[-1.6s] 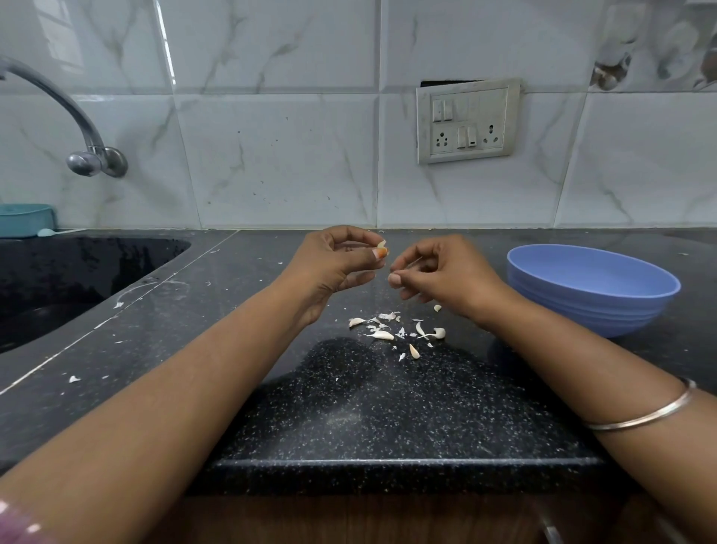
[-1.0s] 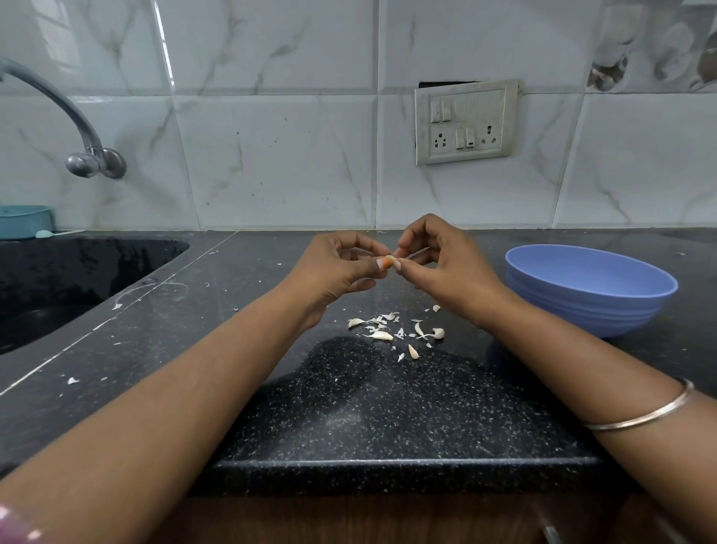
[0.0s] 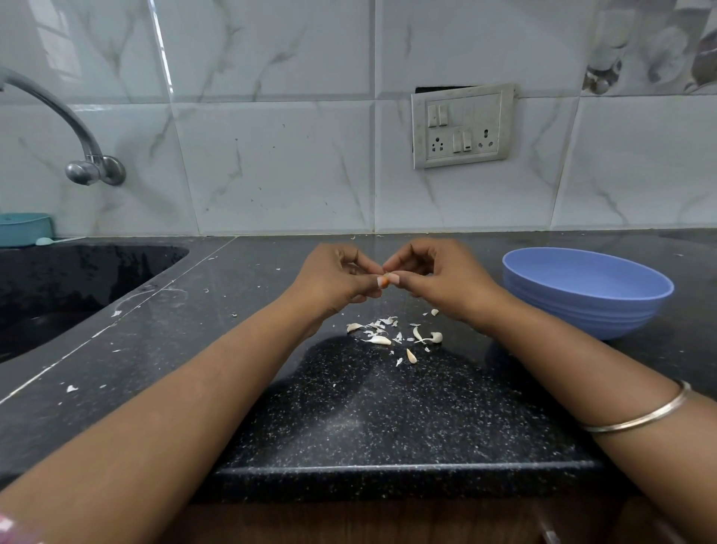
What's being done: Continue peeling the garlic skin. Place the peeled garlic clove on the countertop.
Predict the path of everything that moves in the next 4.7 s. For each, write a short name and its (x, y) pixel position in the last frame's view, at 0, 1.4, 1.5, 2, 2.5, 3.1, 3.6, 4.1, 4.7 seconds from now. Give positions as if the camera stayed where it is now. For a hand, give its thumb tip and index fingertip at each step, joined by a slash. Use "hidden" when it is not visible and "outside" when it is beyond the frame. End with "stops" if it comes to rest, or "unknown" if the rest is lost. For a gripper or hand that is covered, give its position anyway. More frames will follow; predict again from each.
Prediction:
small pale garlic clove: (387, 275) (441, 309) stops
slender white garlic clove: (417, 334) (417, 334) (417, 334) (417, 334) (417, 334) (417, 334) (411, 333) (400, 306) (390, 280)
left hand: (387, 283)/(379, 279) (390, 272)/(388, 288) (391, 272)/(388, 288) (392, 273)/(389, 289) (391, 274)/(388, 288) (394, 273)/(386, 287) (395, 272)/(387, 291) (404, 280)/(400, 289) (390, 289)/(390, 282)
right hand: (386, 278)/(385, 272) (452, 301)/(436, 308) (453, 302)/(439, 306) (448, 298)/(428, 308) (450, 297)/(422, 308) (416, 317)/(406, 312) (411, 331)/(402, 329) (403, 308)/(401, 304) (396, 284)/(402, 269)

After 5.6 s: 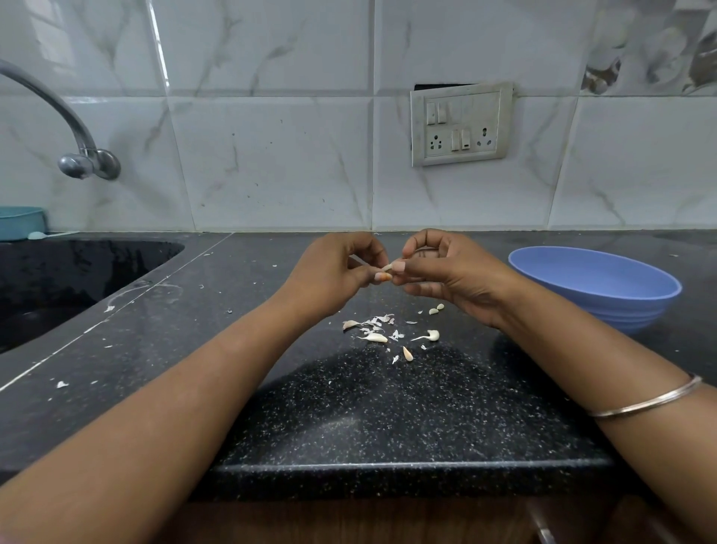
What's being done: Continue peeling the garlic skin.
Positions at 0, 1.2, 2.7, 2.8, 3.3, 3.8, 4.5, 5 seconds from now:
slender white garlic clove: (387, 268) (370, 238) (393, 262) (393, 262) (391, 254) (378, 260) (361, 239) (380, 270)
left hand: (384, 275)/(384, 270) (374, 247)/(371, 242) (384, 264)/(396, 257) (383, 263)/(394, 255) (384, 261)/(391, 255) (374, 249)/(380, 257) (367, 249)/(361, 239) (386, 275)/(379, 267)
right hand: (394, 270)/(406, 254) (393, 283)/(392, 275) (399, 262)/(411, 240) (399, 262)/(412, 239) (395, 255)/(414, 235) (387, 261)/(398, 246) (381, 276)/(374, 275) (386, 267)/(385, 269)

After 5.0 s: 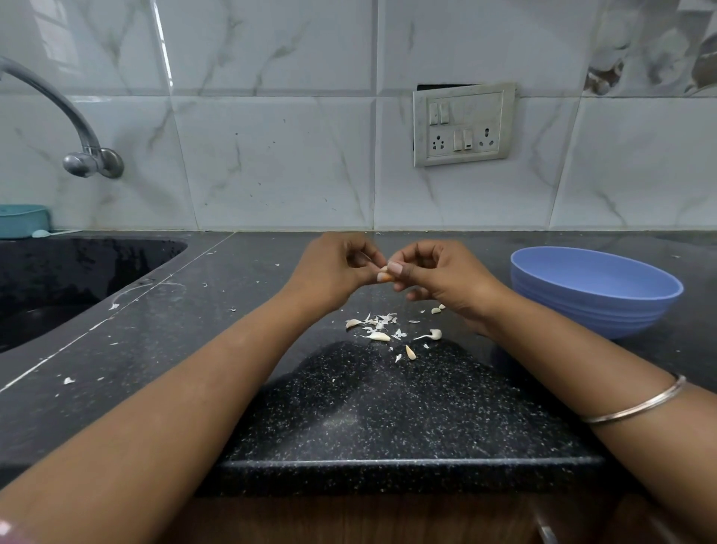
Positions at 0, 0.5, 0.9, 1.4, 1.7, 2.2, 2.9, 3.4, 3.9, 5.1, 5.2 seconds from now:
slender white garlic clove: (383, 269) (392, 258) (392, 257) (394, 261) (389, 268) (391, 268) (388, 275) (388, 262) (387, 262) (365, 238) (367, 241)
left hand: (389, 274)/(382, 266) (388, 254)/(387, 263) (377, 237)/(375, 270) (397, 281)/(381, 274) (394, 278)/(387, 268) (390, 268)/(389, 269) (390, 267)/(386, 272) (382, 259)/(385, 266) (372, 261)/(373, 266) (369, 248)/(375, 232) (373, 253)/(377, 234)
right hand: (389, 266)/(389, 269) (394, 260)/(393, 258) (396, 259)/(396, 254) (398, 261)/(396, 253) (392, 265)/(393, 260) (393, 271)/(390, 268) (381, 290)/(392, 262) (389, 278)/(390, 257) (394, 272)/(389, 247) (397, 292)/(375, 279) (397, 294)/(377, 279)

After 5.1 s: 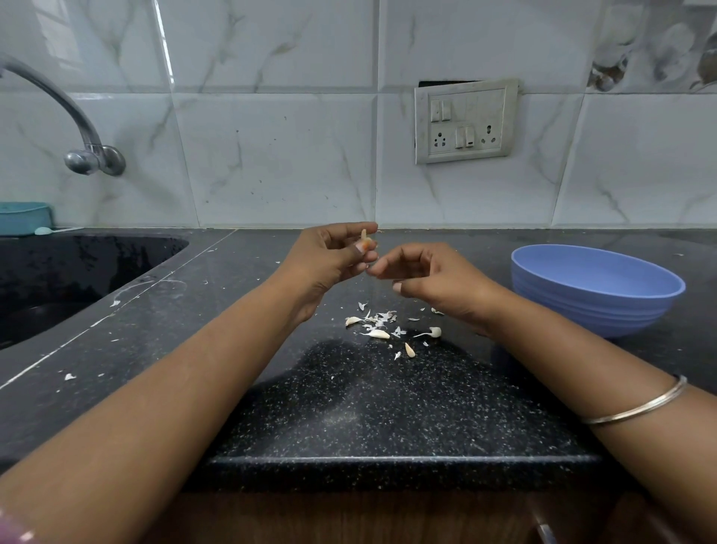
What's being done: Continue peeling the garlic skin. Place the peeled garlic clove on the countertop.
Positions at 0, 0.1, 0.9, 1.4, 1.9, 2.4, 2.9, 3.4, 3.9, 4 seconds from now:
slender white garlic clove: (364, 236) (367, 238) (390, 270) (432, 287) (431, 303) hidden hidden hidden (437, 306) (437, 306)
left hand: (369, 246)/(375, 230) (373, 250)/(377, 231) (391, 273)/(382, 277) (383, 274)/(381, 280) (385, 276)/(386, 281) (385, 278)/(385, 283) (386, 278)/(387, 282) (385, 278)/(386, 282) (371, 263)/(380, 251) (367, 258)/(376, 245)
right hand: (396, 290)/(374, 277) (397, 292)/(377, 276) (393, 266)/(394, 269) (431, 274)/(440, 282) (437, 294)/(439, 296) (429, 309)/(433, 305) (429, 317)/(430, 313) (406, 305)/(405, 306) (408, 286)/(387, 286) (388, 293)/(374, 290)

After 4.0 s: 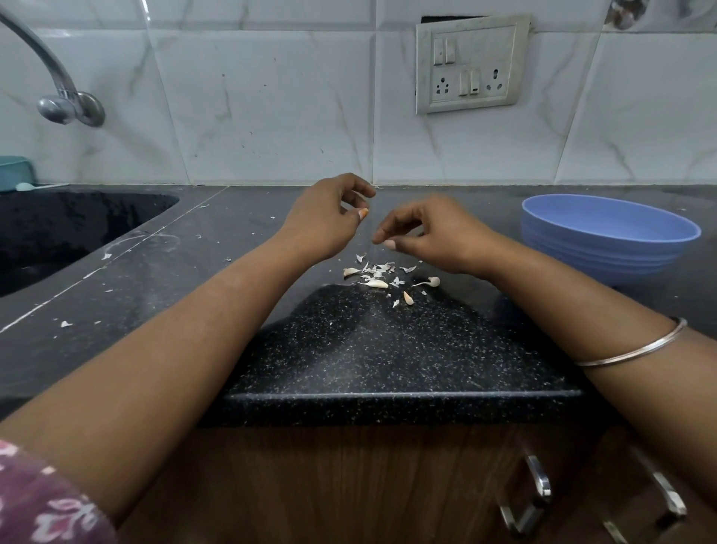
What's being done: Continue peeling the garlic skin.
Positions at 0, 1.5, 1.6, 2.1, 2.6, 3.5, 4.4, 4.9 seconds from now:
curved pinkish garlic clove: (351, 271) (360, 252) (372, 228) (383, 209) (388, 216) (393, 217) (396, 209) (395, 211)
left hand: (365, 207)/(375, 194) (364, 209)/(376, 201) (364, 214)/(376, 203) (380, 215)/(384, 204) (386, 214)/(382, 209) (390, 223)/(385, 218) (391, 214)/(386, 212) (388, 212)/(385, 209)
right hand: (387, 243)/(372, 241) (364, 244)/(367, 245) (376, 228)/(375, 230) (389, 217)/(382, 213) (385, 223)/(395, 210) (394, 218)/(406, 200) stops

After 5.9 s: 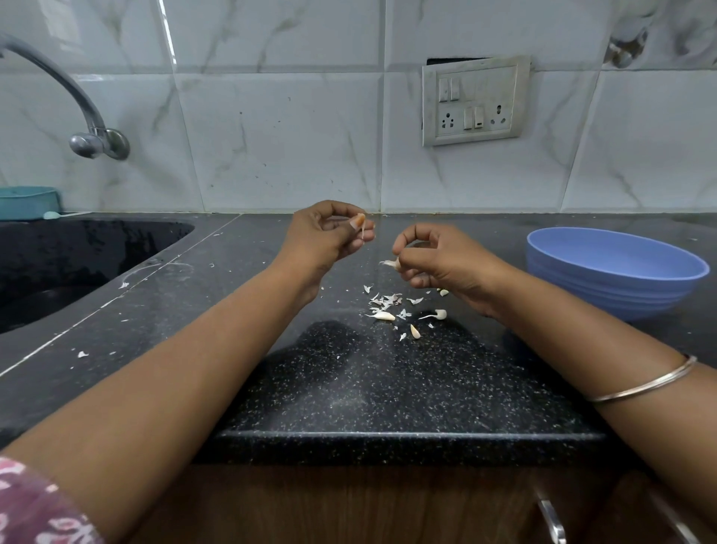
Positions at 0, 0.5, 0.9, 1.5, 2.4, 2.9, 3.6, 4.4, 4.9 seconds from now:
curved pinkish garlic clove: (363, 224) (384, 239) (393, 242) (394, 244) (395, 241) (392, 240) (397, 238) stops
left hand: (362, 219)/(363, 215) (380, 244)/(384, 235) (391, 248)/(390, 242) (392, 239)/(394, 244) (389, 239)/(390, 246) (394, 249)/(388, 238) (395, 240)/(392, 253) stops
right hand: (394, 260)/(393, 253) (384, 259)/(383, 269) (393, 253)/(397, 243) (395, 250)/(398, 241) (394, 249)/(393, 236) (397, 241)/(396, 238) (397, 234)/(394, 252) stops

